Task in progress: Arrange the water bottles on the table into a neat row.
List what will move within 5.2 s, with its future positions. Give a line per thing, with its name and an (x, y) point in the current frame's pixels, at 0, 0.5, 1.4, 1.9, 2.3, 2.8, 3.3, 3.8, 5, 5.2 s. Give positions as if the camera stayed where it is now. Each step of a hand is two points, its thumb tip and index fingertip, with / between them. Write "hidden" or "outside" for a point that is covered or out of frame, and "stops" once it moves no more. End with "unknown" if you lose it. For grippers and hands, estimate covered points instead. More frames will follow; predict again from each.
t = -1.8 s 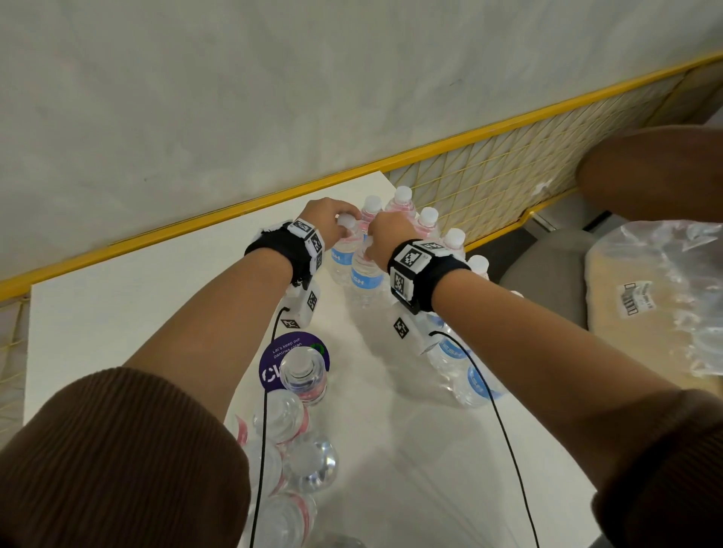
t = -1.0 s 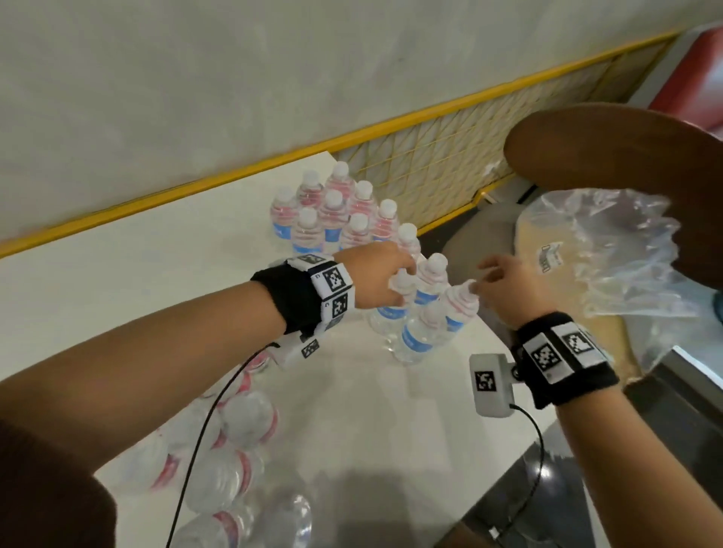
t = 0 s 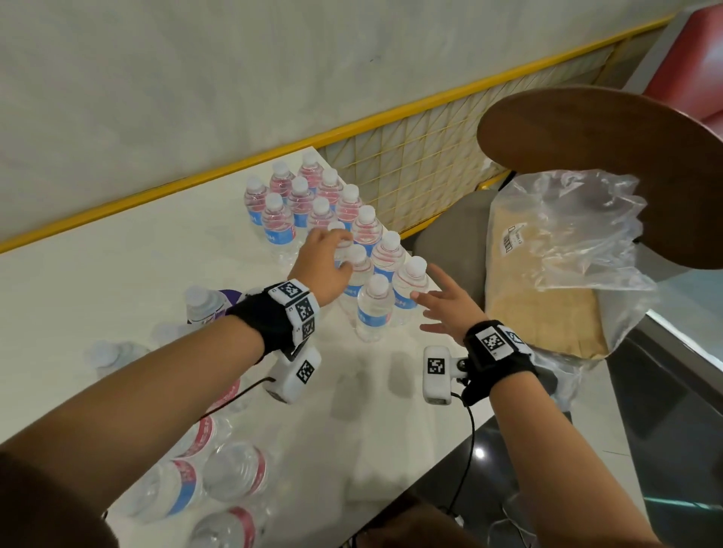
clear water bottle with blue-pink label: (210, 306) (210, 306) (210, 306) (210, 306) (220, 315) (274, 300) (264, 310) (266, 312) (279, 269) (278, 266)
clear water bottle with blue-pink label: (189, 347) (189, 347) (189, 347) (189, 347) (228, 380) (305, 319) (307, 322) (308, 324) (308, 291) (308, 291)
left hand: (350, 266)/(352, 236) (397, 326)/(362, 294) (352, 321)/(338, 299) (199, 310)/(205, 281) (222, 297)/(219, 290) (271, 279)/(286, 265) (279, 279)/(248, 273) (276, 290)/(261, 275) (285, 256)/(276, 239) (283, 246)/(272, 227)
right hand: (409, 293)/(426, 266) (404, 302)/(414, 269) (414, 322)/(425, 303) (234, 394)/(219, 353) (220, 366)/(200, 355) (302, 303)/(288, 291) (296, 300)/(320, 289) (291, 301)/(323, 294) (301, 306)/(320, 297) (318, 295)/(317, 298)

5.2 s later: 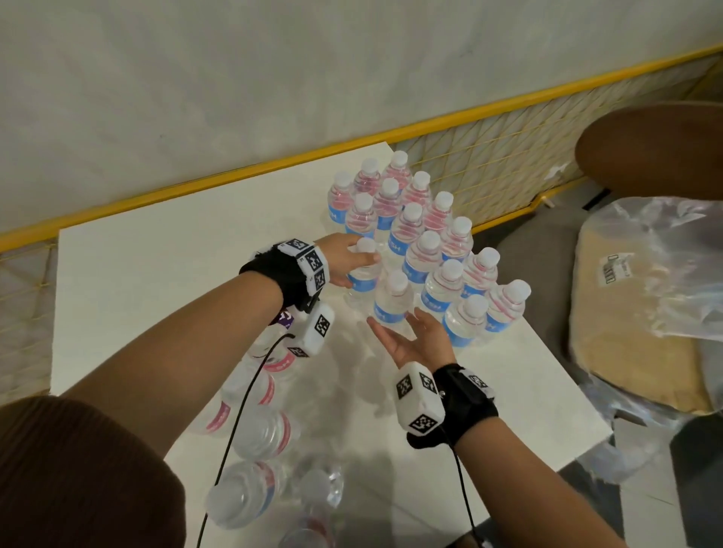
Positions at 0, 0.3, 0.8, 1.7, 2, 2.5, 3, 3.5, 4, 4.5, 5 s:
clear water bottle with blue-pink label: (363, 271) (369, 267) (371, 249) stops
clear water bottle with blue-pink label: (391, 302) (390, 294) (391, 276) (398, 276) stops
clear water bottle with blue-pink label: (275, 353) (275, 353) (275, 353) (275, 353) (275, 353) (299, 359) (387, 343) (397, 345) (401, 335) (406, 325) (409, 333)
clear water bottle with blue-pink label: (320, 486) (320, 486) (320, 486) (320, 486) (320, 486) (323, 468) (407, 370) (426, 365) (427, 363) (431, 357) (430, 346)
left hand: (373, 252)/(358, 228) (381, 237)/(372, 250) (379, 218)/(362, 240) (341, 273)/(322, 269) (284, 351)/(285, 316) (301, 331)/(308, 313) (403, 323)/(403, 302) (404, 343)/(409, 297) (417, 329)/(397, 299) (394, 325)/(398, 289) (436, 299)/(400, 305)
right hand: (404, 308)/(397, 309) (404, 298)/(391, 311) (408, 287)/(372, 294) (366, 322)/(363, 317) (308, 494)/(287, 457) (324, 490)/(302, 445) (407, 372)/(410, 331) (428, 359)/(430, 323) (445, 339)/(423, 324) (444, 343)/(435, 314) (452, 371)/(424, 383)

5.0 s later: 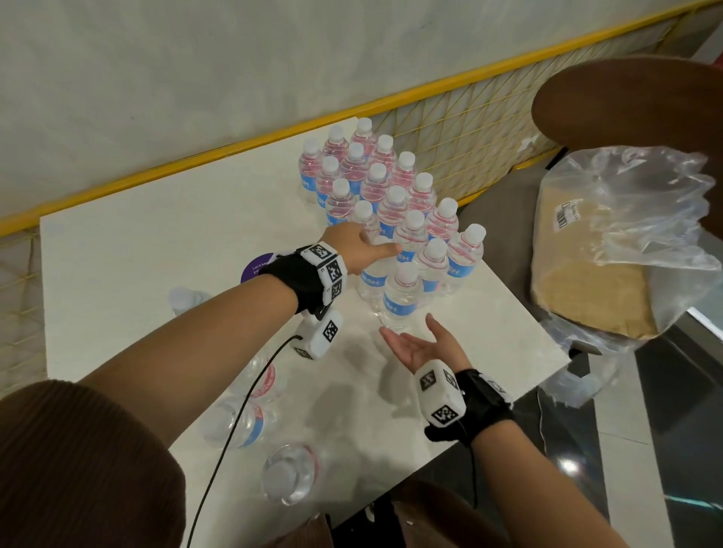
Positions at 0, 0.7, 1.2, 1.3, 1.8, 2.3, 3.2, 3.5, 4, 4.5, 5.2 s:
clear water bottle with blue-pink label: (375, 275) (376, 266) (378, 263) (377, 263) (375, 264) (377, 261) (375, 264) (374, 263) (377, 250) stops
clear water bottle with blue-pink label: (401, 294) (401, 288) (400, 290) (400, 290) (397, 294) (395, 293) (394, 291) (395, 291) (386, 283) stops
clear water bottle with blue-pink label: (232, 333) (232, 333) (232, 333) (232, 333) (232, 333) (232, 333) (232, 333) (232, 333) (232, 333) (241, 329) (297, 278)
clear water bottle with blue-pink label: (259, 379) (259, 379) (259, 379) (259, 379) (259, 379) (259, 379) (259, 379) (259, 379) (259, 379) (278, 350) (333, 302)
left hand: (399, 244)/(367, 253) (398, 244)/(379, 229) (389, 237)/(381, 225) (386, 241)/(384, 226) (384, 242)/(387, 226) (386, 239)/(390, 224) (387, 244)/(390, 227) (380, 242)/(379, 222) (240, 304)/(241, 289) (244, 308)/(239, 301) (295, 257)/(304, 246)
right hand: (421, 313)/(398, 329) (414, 289)/(384, 303) (415, 290)/(417, 307) (410, 286)/(429, 273) (398, 265)/(397, 251) (393, 265)/(399, 251) (396, 270)/(400, 254) (394, 277)/(404, 252) (251, 367)/(238, 340) (267, 348)/(269, 336) (332, 287)/(320, 271)

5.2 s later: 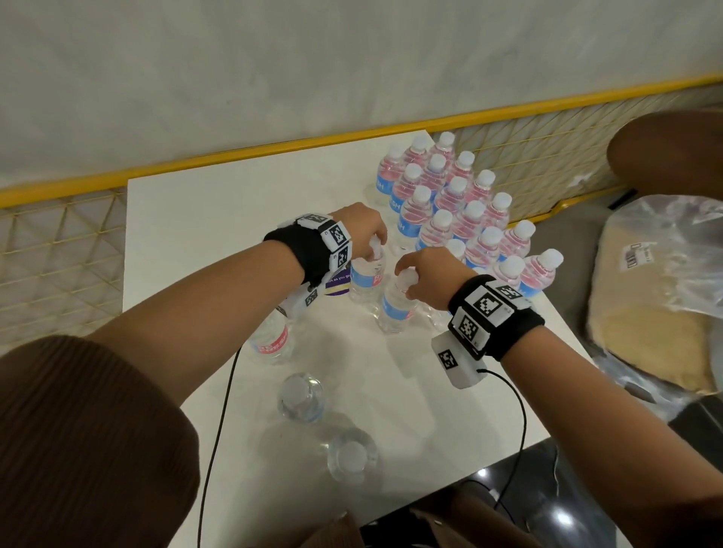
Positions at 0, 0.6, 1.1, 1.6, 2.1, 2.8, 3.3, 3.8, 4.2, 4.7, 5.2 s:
clear water bottle with blue-pink label: (366, 272) (356, 214) (352, 199) (362, 181) (360, 182) (360, 186) (362, 182) stops
clear water bottle with blue-pink label: (398, 301) (383, 243) (379, 225) (376, 209) (370, 205) (377, 201) (374, 197) (374, 193) (373, 186) stops
clear water bottle with blue-pink label: (274, 296) (274, 296) (274, 296) (274, 296) (274, 296) (274, 296) (274, 296) (274, 296) (274, 296) (274, 296) (292, 284)
clear water bottle with blue-pink label: (269, 336) (269, 336) (269, 336) (269, 336) (269, 336) (269, 336) (269, 336) (269, 336) (269, 336) (269, 336) (340, 308)
left hand: (375, 252)/(382, 243) (364, 197)/(359, 188) (363, 199)/(360, 183) (370, 179)/(362, 158) (365, 156)/(370, 151) (370, 162)/(371, 153) (370, 150)/(366, 165) (367, 150)/(359, 160) (308, 221)/(303, 218) (285, 271)/(290, 273) (301, 262)/(305, 265)
right hand: (410, 285)/(397, 269) (397, 226)/(390, 218) (375, 239)/(396, 215) (374, 218)/(393, 202) (368, 175)/(381, 171) (386, 174)/(386, 170) (376, 193)/(385, 183) (377, 191)/(388, 176) (322, 236)/(320, 223) (262, 328)/(242, 305) (337, 292)/(341, 285)

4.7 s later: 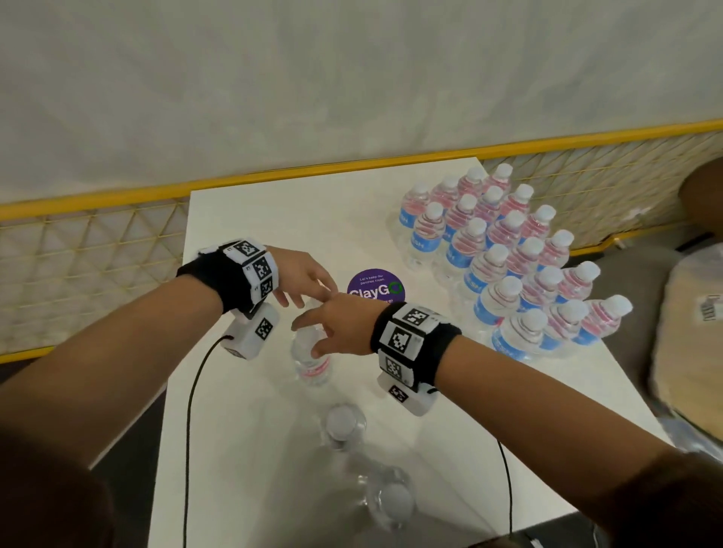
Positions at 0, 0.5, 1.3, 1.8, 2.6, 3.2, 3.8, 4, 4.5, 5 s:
clear water bottle with blue-pink label: (313, 311) (338, 307) (367, 309) (407, 289) (437, 260) (437, 262) (439, 262) (439, 262) (439, 262) (442, 253)
clear water bottle with blue-pink label: (312, 356) (383, 336) (433, 332) (437, 330) (453, 298) (458, 287) (457, 288) (458, 289) (460, 287) (477, 283)
left hand: (336, 296)/(339, 297) (352, 288)/(355, 291) (386, 296)/(385, 284) (427, 275)/(414, 260) (451, 242)/(451, 227) (456, 241)/(454, 229) (459, 236)/(458, 226) (459, 238)/(457, 225) (454, 244)/(455, 224) (388, 397)/(395, 384)
right hand: (312, 353)/(293, 326) (387, 323)/(391, 315) (445, 314)/(445, 298) (449, 310)/(446, 294) (473, 271)/(471, 269) (474, 263)/(468, 259) (466, 270)/(476, 264) (465, 270)/(476, 267) (471, 273)/(478, 262) (424, 412)/(413, 395)

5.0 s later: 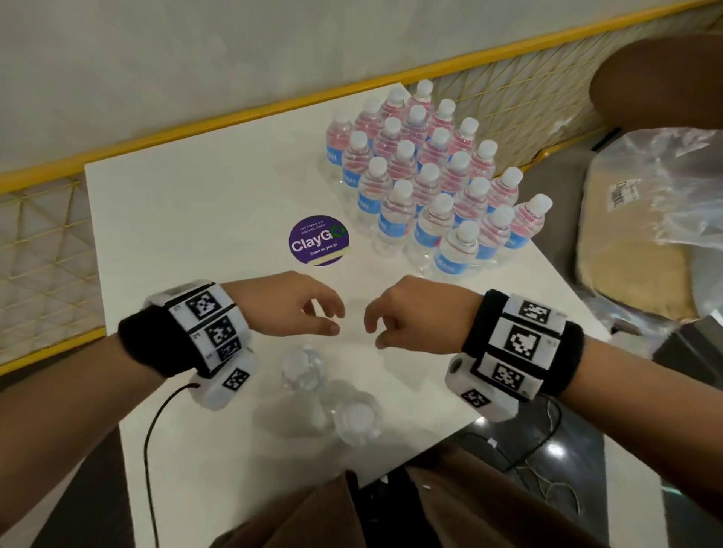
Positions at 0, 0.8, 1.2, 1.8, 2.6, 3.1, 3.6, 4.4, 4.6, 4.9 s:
clear water bottle with blue-pink label: (303, 369) (346, 330) (400, 265) (401, 253) (401, 251) (402, 251) (401, 253) (402, 251) stops
clear water bottle with blue-pink label: (357, 417) (383, 371) (429, 289) (425, 278) stops
left hand: (339, 330)/(345, 318) (349, 338)/(361, 306) (409, 263)/(412, 238) (418, 247)/(414, 226) (415, 232)/(420, 214) (421, 227)/(420, 208) (419, 226)/(419, 208) (421, 228)/(413, 216) (404, 219)/(387, 206) (423, 312)/(392, 281)
right hand: (373, 335)/(363, 323) (394, 364)/(380, 348) (442, 270)/(435, 262) (433, 257)/(427, 247) (429, 259)/(433, 256) (440, 259)/(425, 241) (440, 257)/(430, 245) (442, 258)/(430, 248) (452, 255)/(458, 236) (497, 260)/(501, 244)

